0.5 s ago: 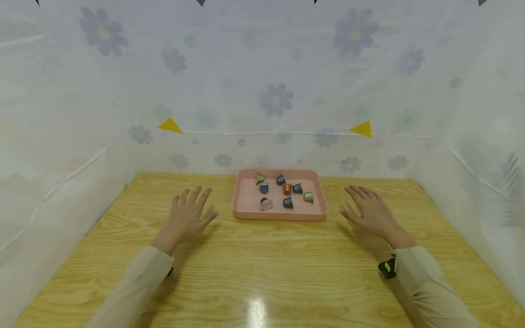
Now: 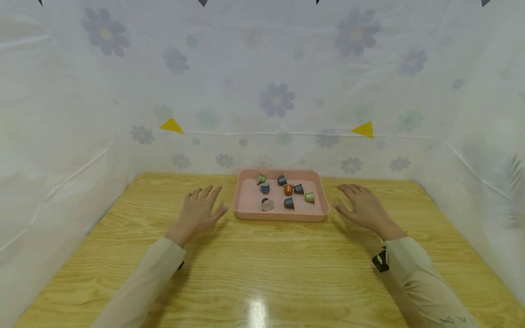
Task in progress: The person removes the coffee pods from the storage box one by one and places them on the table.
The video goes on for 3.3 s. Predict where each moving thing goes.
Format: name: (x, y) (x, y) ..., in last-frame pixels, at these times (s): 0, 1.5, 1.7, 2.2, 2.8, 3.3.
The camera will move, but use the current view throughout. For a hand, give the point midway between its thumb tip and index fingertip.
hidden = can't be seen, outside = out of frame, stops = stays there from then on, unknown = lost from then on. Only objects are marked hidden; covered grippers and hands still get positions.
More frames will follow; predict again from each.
left hand: (226, 197) (244, 192) (245, 193) (245, 195) stops
right hand: (339, 197) (322, 194) (322, 195) stops

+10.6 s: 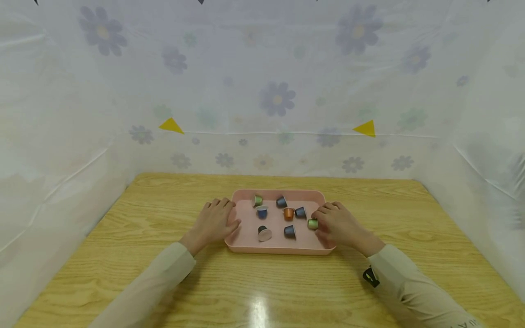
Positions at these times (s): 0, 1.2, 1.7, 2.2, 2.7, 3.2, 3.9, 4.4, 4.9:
light green coffee pod: (313, 224) (321, 212) (331, 206) (338, 203) (345, 206) stops
right hand: (316, 226) (322, 214) (330, 206) (339, 203) (344, 206) stops

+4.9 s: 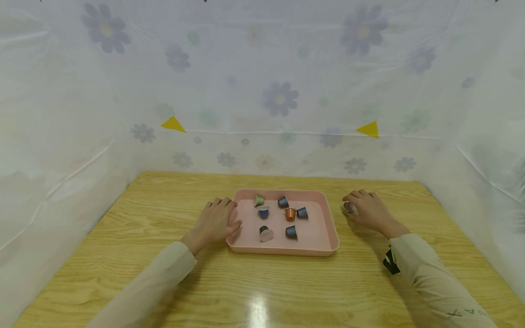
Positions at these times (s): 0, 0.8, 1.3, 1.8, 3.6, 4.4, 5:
right hand: (348, 208) (341, 205) (330, 207) (322, 211) (306, 214) stops

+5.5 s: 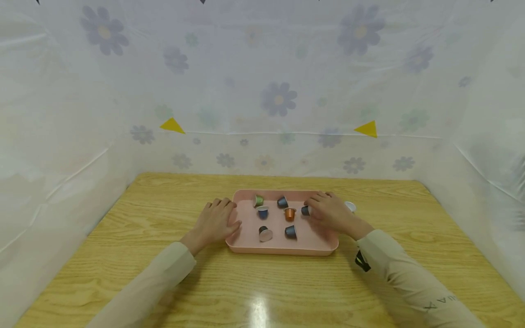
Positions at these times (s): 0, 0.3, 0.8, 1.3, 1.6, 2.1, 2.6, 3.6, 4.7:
dark blue-grey coffee pod: (306, 210) (309, 210) (315, 207) (325, 203) (333, 201) (344, 201) (355, 202) (366, 208) (366, 211)
right hand: (309, 212) (311, 211) (317, 210) (326, 205) (333, 203) (344, 202) (355, 203) (365, 209) (365, 211)

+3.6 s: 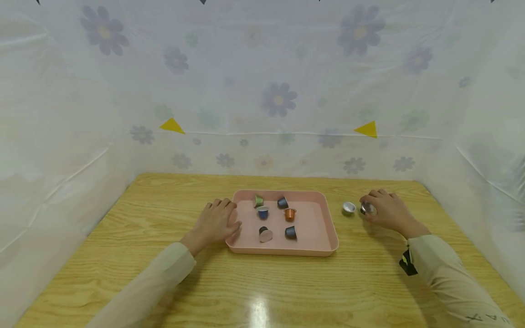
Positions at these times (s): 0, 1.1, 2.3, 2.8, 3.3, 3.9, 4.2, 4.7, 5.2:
right hand: (365, 210) (365, 211) (361, 207) (351, 207) (340, 210) (326, 215) (319, 220) (309, 227) (300, 232)

